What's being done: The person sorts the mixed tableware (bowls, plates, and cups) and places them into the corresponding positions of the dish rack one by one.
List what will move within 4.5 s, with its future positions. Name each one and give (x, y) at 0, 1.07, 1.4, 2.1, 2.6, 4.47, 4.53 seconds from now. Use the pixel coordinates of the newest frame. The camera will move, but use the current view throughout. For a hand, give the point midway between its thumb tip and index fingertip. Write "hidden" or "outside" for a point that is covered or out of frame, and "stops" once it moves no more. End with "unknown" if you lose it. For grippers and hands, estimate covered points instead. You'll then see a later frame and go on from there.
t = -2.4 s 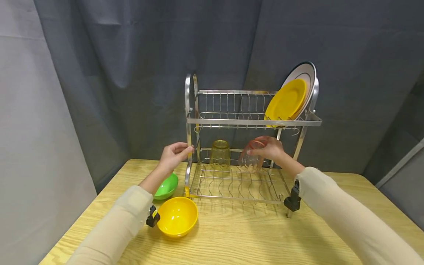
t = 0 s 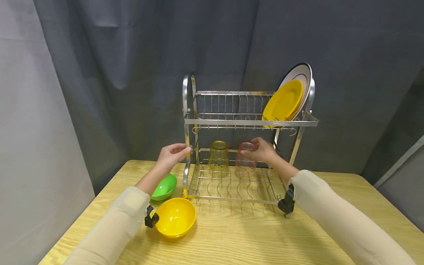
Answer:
left hand: (199, 147) (185, 156) (183, 163) (176, 178) (176, 190) (173, 208) (173, 209)
right hand: (256, 145) (269, 152) (278, 152) (300, 153) (306, 154) (297, 149) (297, 149)

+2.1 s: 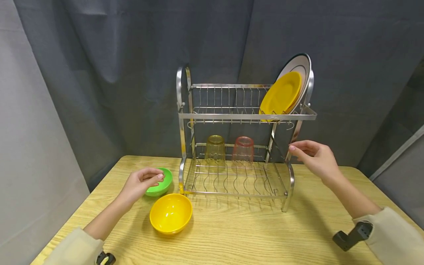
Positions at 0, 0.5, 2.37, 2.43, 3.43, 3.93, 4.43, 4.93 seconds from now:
yellow plastic bowl: (171, 213) (171, 213) (171, 213) (171, 213) (172, 214) (177, 216) (182, 219) (189, 222)
left hand: (172, 174) (171, 187) (169, 205) (169, 205) (171, 209) unknown

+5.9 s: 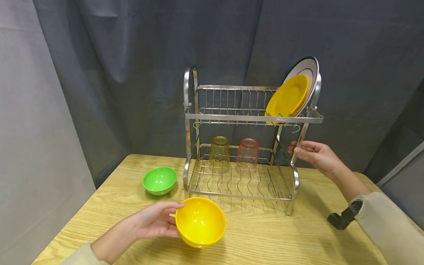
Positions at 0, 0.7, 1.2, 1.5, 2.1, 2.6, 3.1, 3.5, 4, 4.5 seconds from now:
yellow plastic bowl: (200, 222) (205, 223) (206, 217) (202, 207) (200, 192) (201, 183) (203, 180) (206, 176) (205, 169) (206, 172)
left hand: (197, 205) (206, 209) (209, 201) (208, 192) (205, 178) (206, 169) (209, 167) (209, 161) (213, 157) (218, 156)

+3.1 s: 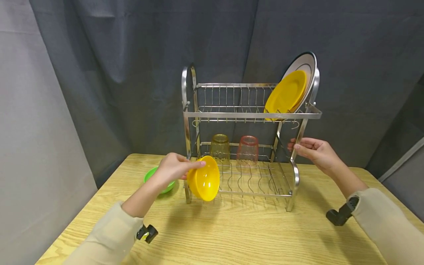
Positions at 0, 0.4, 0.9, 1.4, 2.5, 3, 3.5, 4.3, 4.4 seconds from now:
yellow plastic bowl: (204, 178) (207, 174) (206, 168) (207, 170) (212, 174) stops
left hand: (209, 165) (209, 160) (213, 155) (218, 154) (224, 160) (221, 162) (215, 165) (188, 162) (187, 163)

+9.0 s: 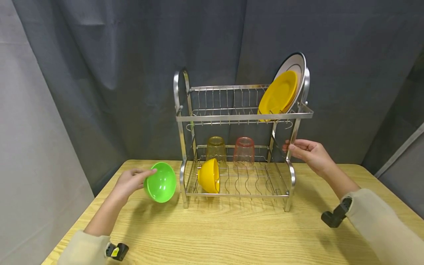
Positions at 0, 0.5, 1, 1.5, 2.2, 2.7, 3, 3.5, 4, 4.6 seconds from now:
green plastic bowl: (160, 182) (160, 180) (165, 177) (187, 174) (210, 165) (223, 165) (227, 166) (230, 172) (232, 179) (231, 181)
left hand: (163, 171) (166, 167) (171, 163) (187, 160) (210, 153) (227, 153) (236, 153) (245, 159) (248, 166) (246, 166)

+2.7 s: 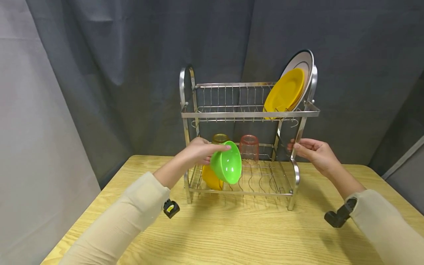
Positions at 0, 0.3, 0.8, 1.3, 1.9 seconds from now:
green plastic bowl: (227, 163) (231, 163) (233, 169) (236, 176) (234, 178)
left hand: (231, 150) (240, 151) (249, 157) (252, 163) (250, 164)

